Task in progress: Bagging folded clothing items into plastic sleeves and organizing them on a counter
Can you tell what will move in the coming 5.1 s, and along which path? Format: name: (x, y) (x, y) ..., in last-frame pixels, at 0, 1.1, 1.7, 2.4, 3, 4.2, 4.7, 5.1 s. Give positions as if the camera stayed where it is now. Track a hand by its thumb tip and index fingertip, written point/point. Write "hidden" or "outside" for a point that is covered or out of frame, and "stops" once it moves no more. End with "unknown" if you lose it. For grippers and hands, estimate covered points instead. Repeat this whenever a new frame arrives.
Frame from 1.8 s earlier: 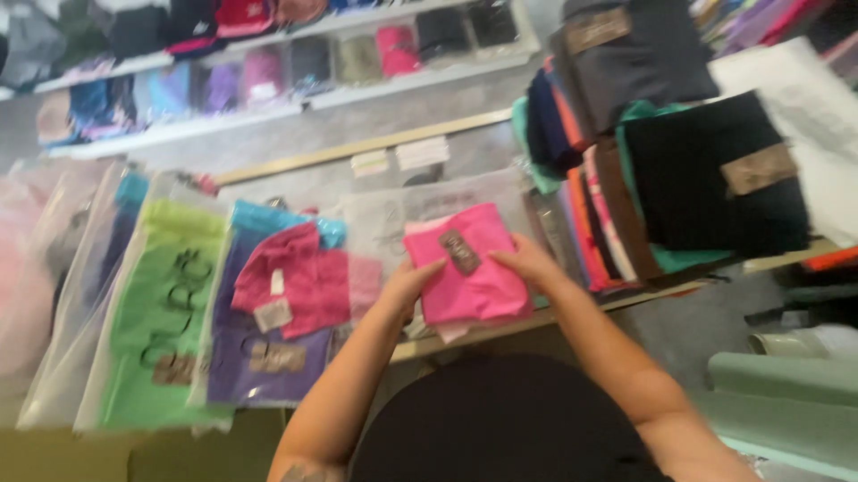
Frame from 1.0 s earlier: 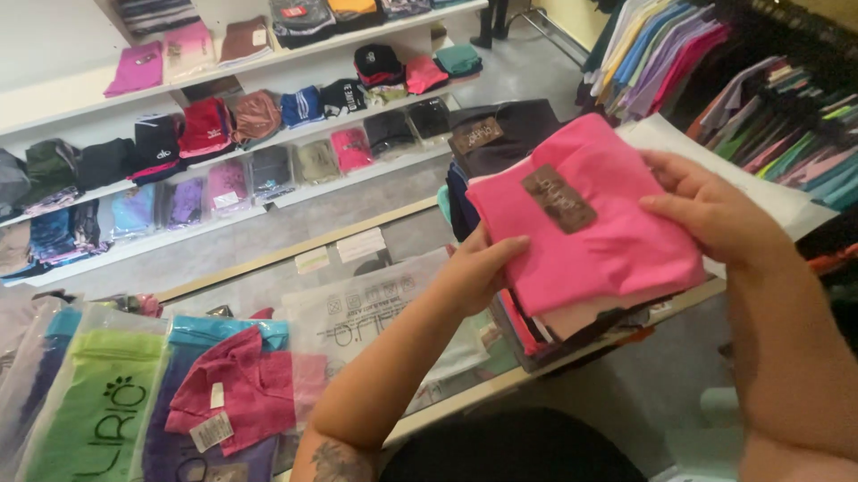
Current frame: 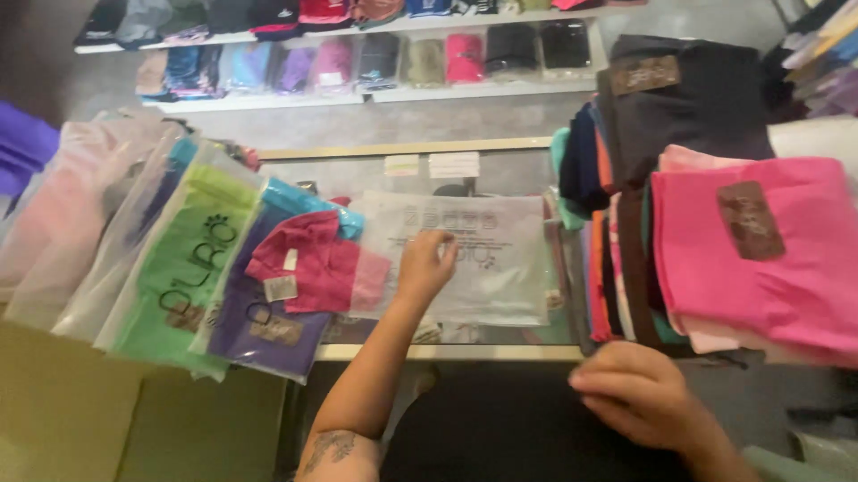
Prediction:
empty frosted plastic sleeve: (453, 257) (436, 235) (444, 244) (392, 257) (372, 265) (405, 251) (395, 268) (393, 273)
left hand: (457, 243)/(455, 240) (455, 276)/(454, 273) (414, 243)/(417, 236) (485, 242)/(486, 237) (491, 243)/(494, 246) (460, 233)/(461, 231) (470, 233)/(463, 236) (465, 232)/(467, 246)
right hand: (595, 397)/(586, 385) (494, 263)/(495, 251) (537, 250)/(551, 230) (522, 244)/(532, 235) (513, 241)/(521, 244) (530, 236)/(540, 235) (499, 239)/(497, 233) (499, 235)/(506, 238)

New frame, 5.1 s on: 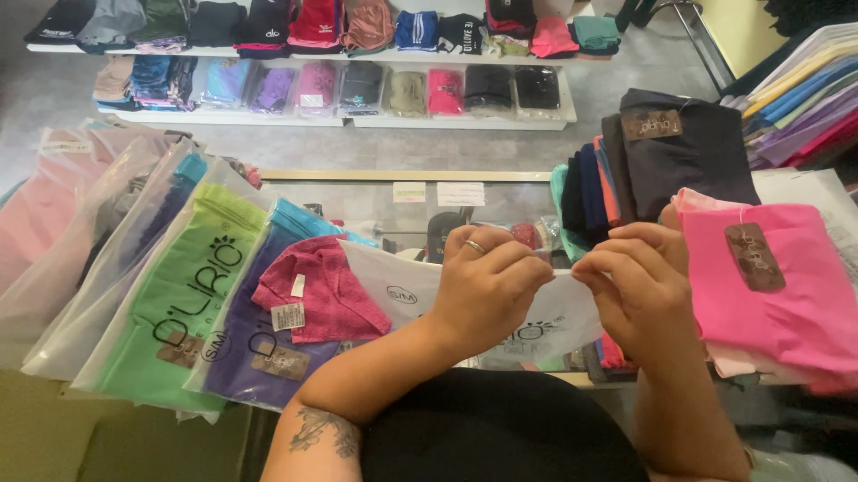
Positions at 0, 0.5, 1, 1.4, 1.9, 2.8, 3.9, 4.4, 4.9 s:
empty frosted plastic sleeve: (489, 301) (488, 298) (500, 277) (505, 282) (510, 293) (518, 304) (531, 302) (535, 313) (541, 317)
left hand: (546, 261)/(546, 274) (551, 252)/(540, 255) (531, 250)/(531, 258) (537, 254)/(535, 265) (544, 254)/(538, 266) (546, 268)/(551, 272) (542, 265)/(538, 271) (525, 263)/(513, 265) (524, 268)/(519, 274)
right hand: (576, 264)/(582, 268) (564, 247)/(570, 253) (574, 247)/(578, 246) (559, 259)/(565, 245) (549, 254)/(558, 254) (566, 271)/(569, 270) (548, 260)/(556, 262) (541, 272)/(549, 255) (545, 267)/(547, 271)

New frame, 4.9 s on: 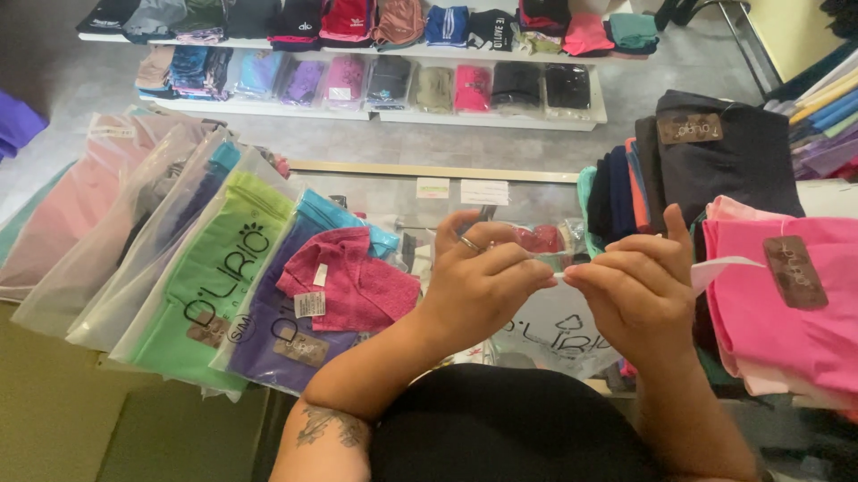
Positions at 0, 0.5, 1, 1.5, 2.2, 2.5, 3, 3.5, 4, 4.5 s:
empty frosted plastic sleeve: (563, 319) (572, 322) (585, 308) (606, 294) (617, 292) (619, 292) (539, 323) (505, 384) outside outside
left hand: (548, 268)/(542, 274) (546, 270)/(537, 262) (529, 259)/(527, 276) (515, 272)/(510, 261) (522, 283)/(511, 277) (510, 280)/(505, 271) (463, 301)/(464, 298) (415, 355)/(420, 336) (512, 288)/(517, 291) (545, 294)/(553, 297)
right hand: (569, 269)/(571, 272) (551, 274)/(557, 260) (544, 273)/(549, 274) (548, 280)/(554, 259) (530, 269)/(533, 277) (522, 272)/(523, 276) (492, 304)/(490, 306) (568, 415)/(607, 423) outside outside

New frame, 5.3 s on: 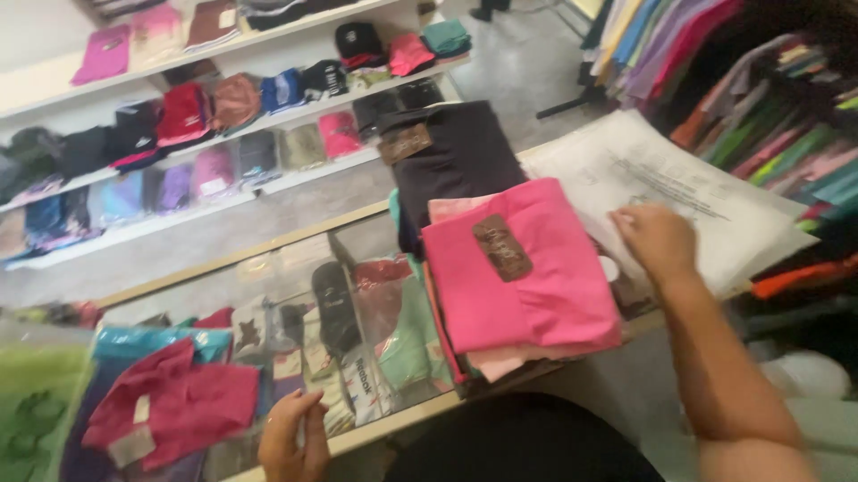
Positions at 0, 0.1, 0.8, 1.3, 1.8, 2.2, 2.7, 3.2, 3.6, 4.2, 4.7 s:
pink cleaning cloth with white labels: (172, 399) (172, 399) (172, 399) (236, 355) (388, 346) (319, 355) (227, 343) (216, 322) (325, 307) (401, 303) (428, 300)
bagged purple and blue garment: (147, 415) (147, 415) (147, 415) (161, 420) (278, 351) (292, 358) (285, 367) (292, 370) (282, 364) (297, 349) (296, 304)
left hand: (312, 402)/(319, 393) (311, 404)/(316, 393) outside (106, 441)/(119, 412) (188, 360)/(201, 341) (222, 395)/(187, 379) (244, 451)/(184, 429) (251, 452)/(190, 425) (253, 446)/(189, 421) (281, 453)/(289, 414) (251, 368)/(246, 353)
right hand: (620, 217)/(625, 223) (628, 214)/(634, 210) (228, 445)/(209, 432) (230, 378)/(223, 352) (392, 357)/(394, 332) (310, 398)/(307, 342) (202, 378)/(195, 358) (201, 360)/(179, 342) (312, 336)/(305, 314) (397, 316)/(404, 309) (429, 316)/(435, 303)

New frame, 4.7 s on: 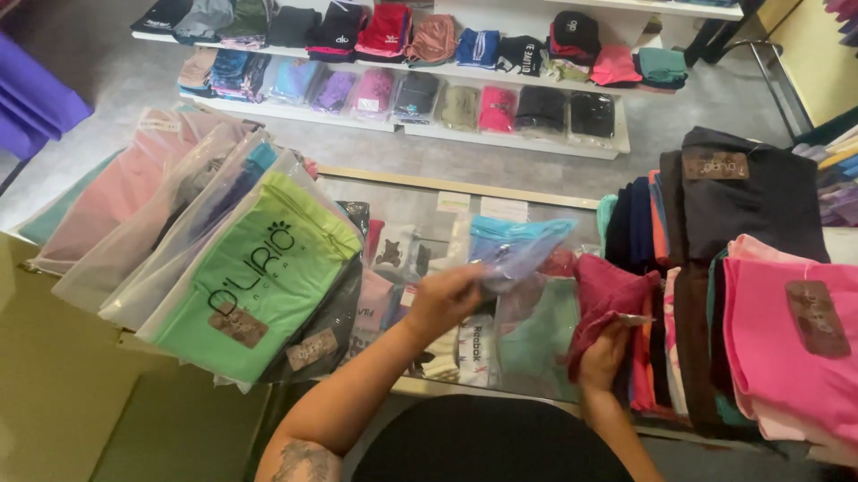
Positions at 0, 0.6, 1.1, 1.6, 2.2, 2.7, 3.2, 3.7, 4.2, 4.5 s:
pink cleaning cloth with white labels: (610, 308) (617, 300) (452, 298) (482, 233) (529, 201) (397, 217) (317, 303) stops
bagged purple and blue garment: (512, 254) (471, 293) (474, 288) (464, 295) (465, 288) (470, 289) (474, 285) (494, 263) (466, 273) (462, 293)
left hand: (480, 292)/(485, 278) (413, 329)/(395, 297) (441, 369)/(401, 308) (438, 368)/(398, 303) (438, 369)/(396, 304) (428, 394)/(428, 380) (429, 381)/(427, 376) (431, 276)/(433, 275) (350, 220)/(355, 219) (482, 285)/(470, 265)
right hand: (619, 324)/(619, 314) (574, 325)/(589, 316) (450, 327)/(439, 300) (489, 260)/(469, 236) (533, 215)/(519, 206) (398, 213)/(382, 194) (471, 328)/(468, 315) (568, 309)/(570, 297) (580, 293)/(587, 286) (566, 297)/(583, 296)

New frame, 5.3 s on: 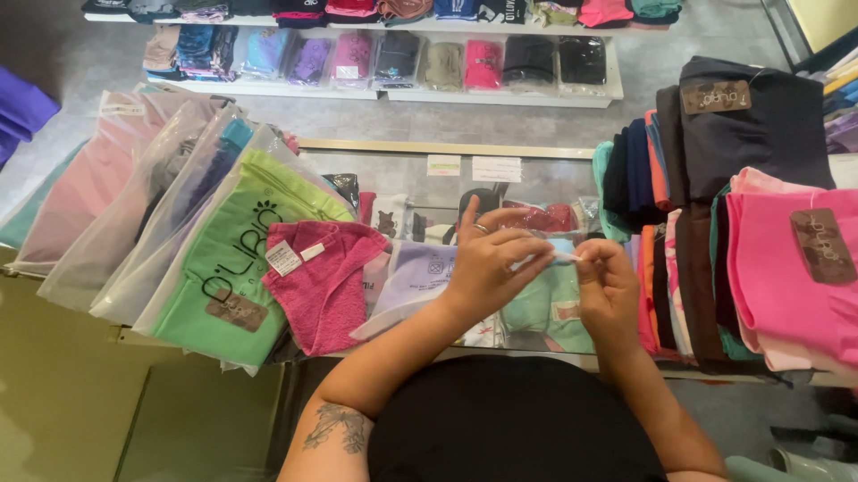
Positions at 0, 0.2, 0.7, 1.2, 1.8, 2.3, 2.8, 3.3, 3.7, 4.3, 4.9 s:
bagged purple and blue garment: (456, 278) (481, 261) (530, 249) (537, 265) (538, 270) (528, 287) (485, 281) (487, 278) (487, 278) (481, 278) (475, 274)
left hand: (552, 254)/(548, 253) (531, 241)/(530, 237) (502, 224)/(498, 224) (473, 242)/(469, 244) (416, 255)/(410, 253) (386, 246)/(380, 246) (410, 222)/(400, 209) (405, 225)/(397, 210) (404, 225)/(398, 213) (405, 226)/(401, 216) (403, 220)/(402, 221)
right hand: (581, 255)/(582, 262) (609, 255)/(612, 265) (656, 260)/(662, 262) (682, 258)/(686, 263) (698, 257)/(701, 260) (684, 254)/(688, 251) (557, 210)/(565, 197) (459, 212)/(458, 207) (458, 216)/(456, 207) (438, 223)/(432, 208) (426, 221)/(416, 213)

